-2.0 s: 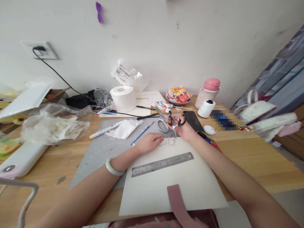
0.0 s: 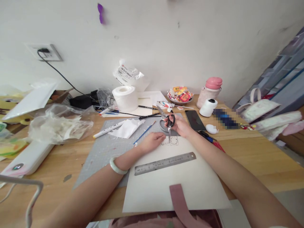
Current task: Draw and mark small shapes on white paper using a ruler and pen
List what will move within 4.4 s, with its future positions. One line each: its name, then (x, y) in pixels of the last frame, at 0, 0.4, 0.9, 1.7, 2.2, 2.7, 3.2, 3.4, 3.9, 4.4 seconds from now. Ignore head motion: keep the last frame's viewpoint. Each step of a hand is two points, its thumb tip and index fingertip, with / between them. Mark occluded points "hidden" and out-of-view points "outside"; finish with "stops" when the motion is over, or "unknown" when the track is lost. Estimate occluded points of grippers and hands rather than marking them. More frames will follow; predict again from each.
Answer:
black-handled scissors: (170, 127) (170, 126) (171, 128) (172, 128) (175, 127) (183, 124) (178, 127) (175, 129) stops
white paper sheet with small drawings: (173, 175) (173, 174) (172, 175) (172, 175) (170, 167) stops
steel ruler: (165, 163) (165, 163) (165, 163) (165, 163) (163, 158) stops
left hand: (165, 136)/(160, 142) (165, 136)/(161, 143) (165, 136)/(161, 143) (165, 135)/(161, 142) (162, 131)/(161, 138) (162, 131)/(161, 138) (161, 130)/(161, 136) stops
right hand: (169, 116)/(169, 116) (169, 114)/(167, 119) (166, 118)/(169, 119) (170, 115)/(170, 120) (177, 116)/(178, 117) (185, 116)/(188, 109) (179, 120)/(181, 113) (174, 124)/(177, 116) (175, 124)/(177, 118) (176, 123)/(178, 119)

